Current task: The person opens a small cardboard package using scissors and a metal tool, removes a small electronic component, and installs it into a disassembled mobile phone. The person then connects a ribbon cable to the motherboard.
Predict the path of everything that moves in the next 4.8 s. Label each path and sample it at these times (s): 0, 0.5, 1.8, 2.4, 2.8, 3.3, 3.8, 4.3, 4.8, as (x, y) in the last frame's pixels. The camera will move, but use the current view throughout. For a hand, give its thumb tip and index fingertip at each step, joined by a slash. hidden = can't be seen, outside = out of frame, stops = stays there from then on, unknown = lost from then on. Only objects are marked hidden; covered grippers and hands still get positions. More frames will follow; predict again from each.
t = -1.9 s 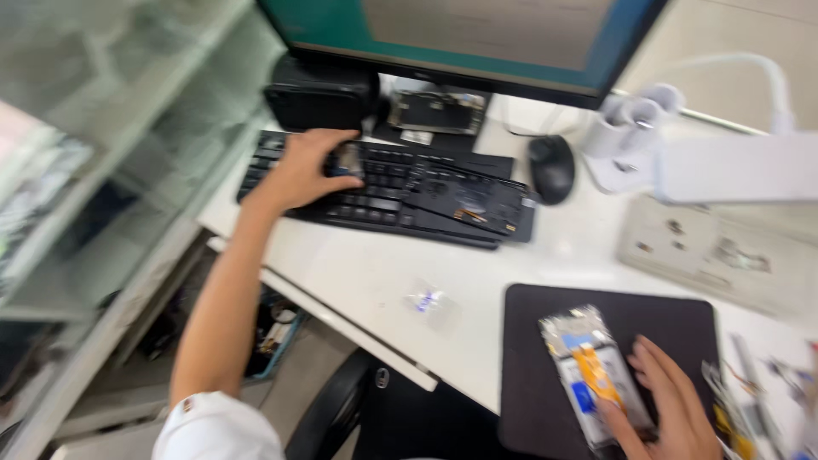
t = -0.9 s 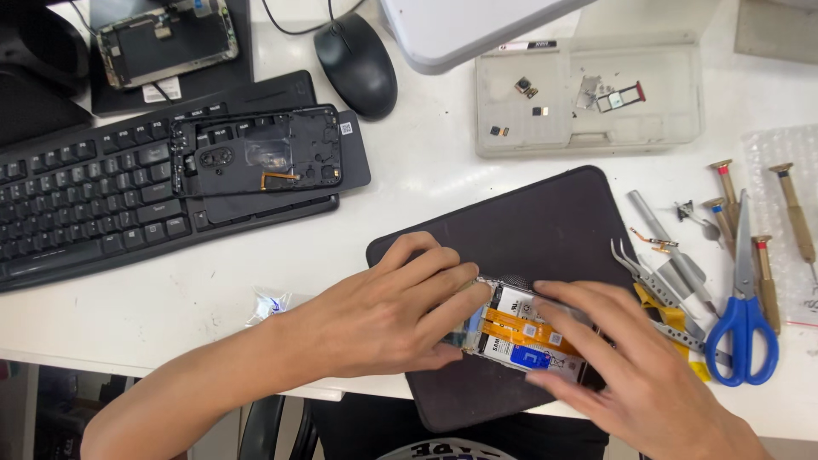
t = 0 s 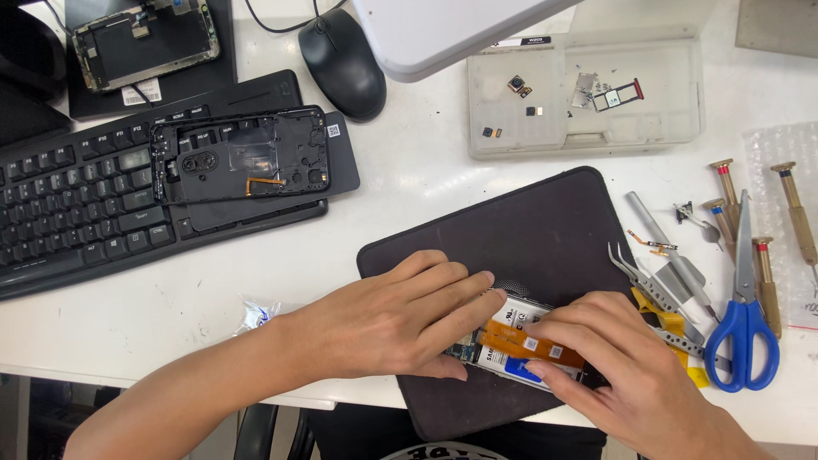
blue phone motherboard: (463, 342) (462, 335) (452, 327) (455, 328) (461, 333) (464, 339) stops
opened phone with battery and orange ribbon cable: (518, 341) (516, 341) (499, 339) (507, 344) (516, 347) (518, 351) stops
left hand: (460, 378)/(497, 296) (449, 384)/(495, 300) (424, 374)/(434, 299) (429, 368)/(430, 331) (437, 375)/(433, 337) (432, 389)/(433, 343) (435, 390)/(435, 345) (435, 389)/(437, 350) (442, 394)/(438, 351)
right hand: (535, 372)/(539, 331) (539, 367)/(537, 328) (464, 355)/(468, 292) (472, 344)/(469, 294) (463, 346)/(464, 296) (467, 344)/(460, 302) (460, 353)/(457, 301) (466, 352)/(466, 304) (468, 343)/(474, 310)

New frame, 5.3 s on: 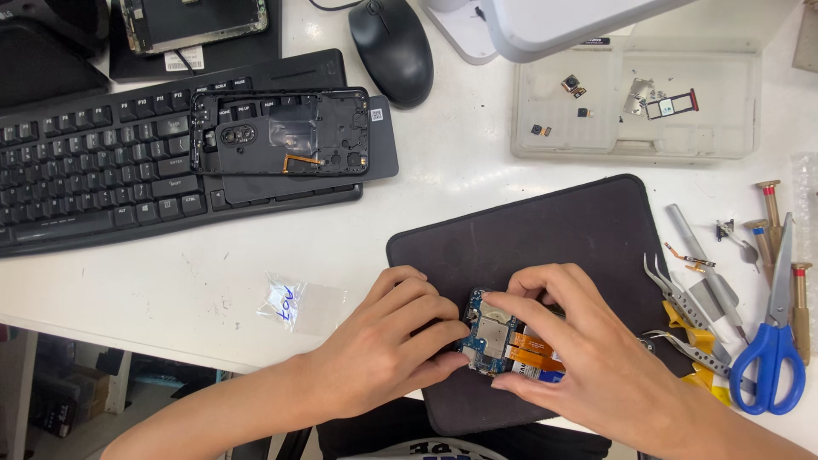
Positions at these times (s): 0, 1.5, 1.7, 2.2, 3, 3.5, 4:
left hand: (463, 368)/(463, 333) (447, 375)/(447, 357) (447, 374)/(449, 357) (444, 382)/(439, 367) (451, 379)/(434, 372) (450, 379)/(429, 373) (436, 393)/(431, 375)
right hand: (498, 391)/(487, 301) (493, 373)/(485, 305) (491, 374)/(484, 305) (493, 376)/(499, 288) (527, 323)/(515, 288) (527, 325)/(510, 302) (571, 321)/(563, 297)

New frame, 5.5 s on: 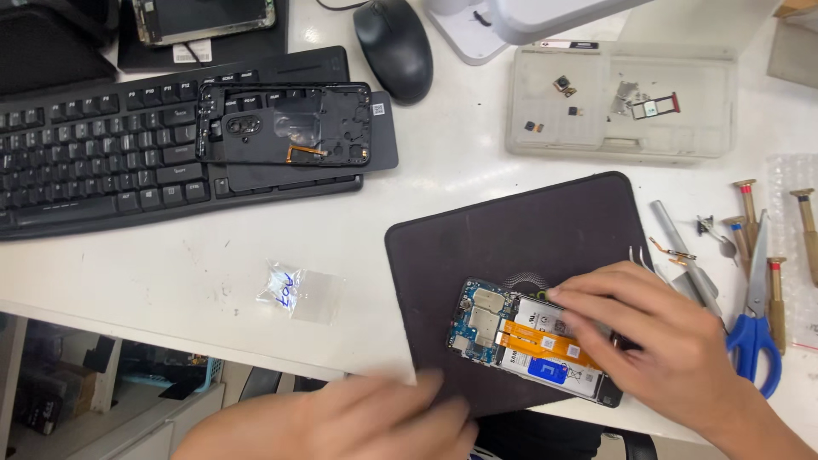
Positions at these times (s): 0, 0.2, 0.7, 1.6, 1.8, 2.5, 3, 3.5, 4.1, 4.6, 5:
curved metal tweezers with yellow tape: (672, 334) (672, 334) (672, 334) (672, 334) (672, 334) (672, 334) (672, 334) (672, 334) (672, 334) (672, 334) (701, 338)
left hand: (464, 403)/(474, 378) (487, 380)/(495, 330) (484, 377)/(482, 322) (484, 379)/(477, 322) (474, 375)/(462, 331) (440, 375)/(452, 340) (457, 370)/(447, 358) (469, 374)/(444, 363) (466, 370)/(444, 358) (468, 373)/(456, 360) (451, 381)/(456, 359)
right hand: (565, 319)/(558, 294) (535, 328)/(523, 302) (526, 319)/(507, 294) (518, 323)/(509, 293) (521, 350)/(513, 310) (520, 398)/(510, 368) (521, 386)/(507, 359) (507, 316)/(501, 288) (517, 330)/(505, 288) (510, 302)/(508, 281) (637, 313)/(640, 287)

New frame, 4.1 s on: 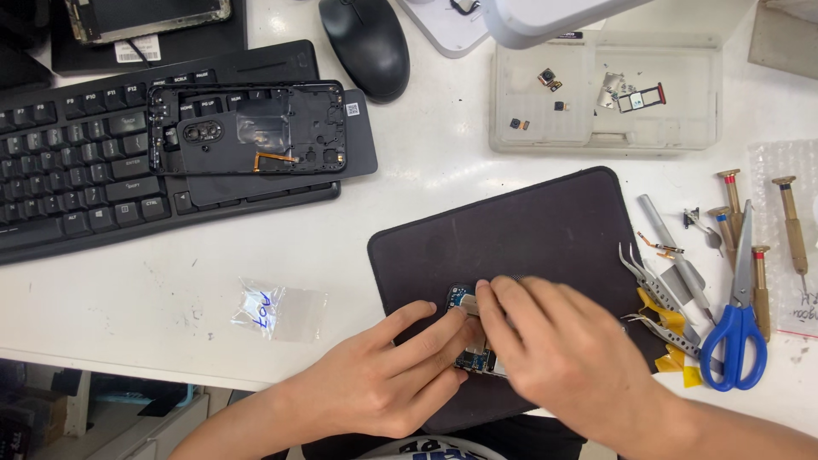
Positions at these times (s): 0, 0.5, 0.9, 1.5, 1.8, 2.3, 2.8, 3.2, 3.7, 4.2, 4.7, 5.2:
curved metal tweezers with yellow tape: (674, 339) (674, 339) (694, 336) (718, 333) (745, 354) (716, 245) (702, 238) stops
curved perforated metal tweezers: (654, 285) (654, 285) (654, 285) (654, 285) (654, 285) (654, 285) (626, 296) (548, 305) (542, 305) (540, 301) (546, 289) (551, 363)
left hand: (458, 374)/(435, 362) (460, 376)/(447, 364) (442, 384)/(447, 362) (453, 375)/(443, 353) (450, 376)/(446, 354) (443, 380)/(450, 358) (455, 376)/(445, 361) (447, 389)/(443, 370) (458, 383)/(442, 367) (459, 378)/(447, 365) (460, 380)/(463, 359) (460, 377)/(472, 351)
right hand: (509, 330)/(495, 287) (500, 301)/(498, 280) (629, 309)/(632, 284) (677, 324)/(693, 316) (684, 329)/(705, 324) (687, 258)/(700, 234) (626, 320)/(606, 281) (562, 347)/(534, 294) (563, 348)/(529, 293) (552, 324)/(525, 287) (562, 317)/(536, 277) (517, 368)/(521, 331)

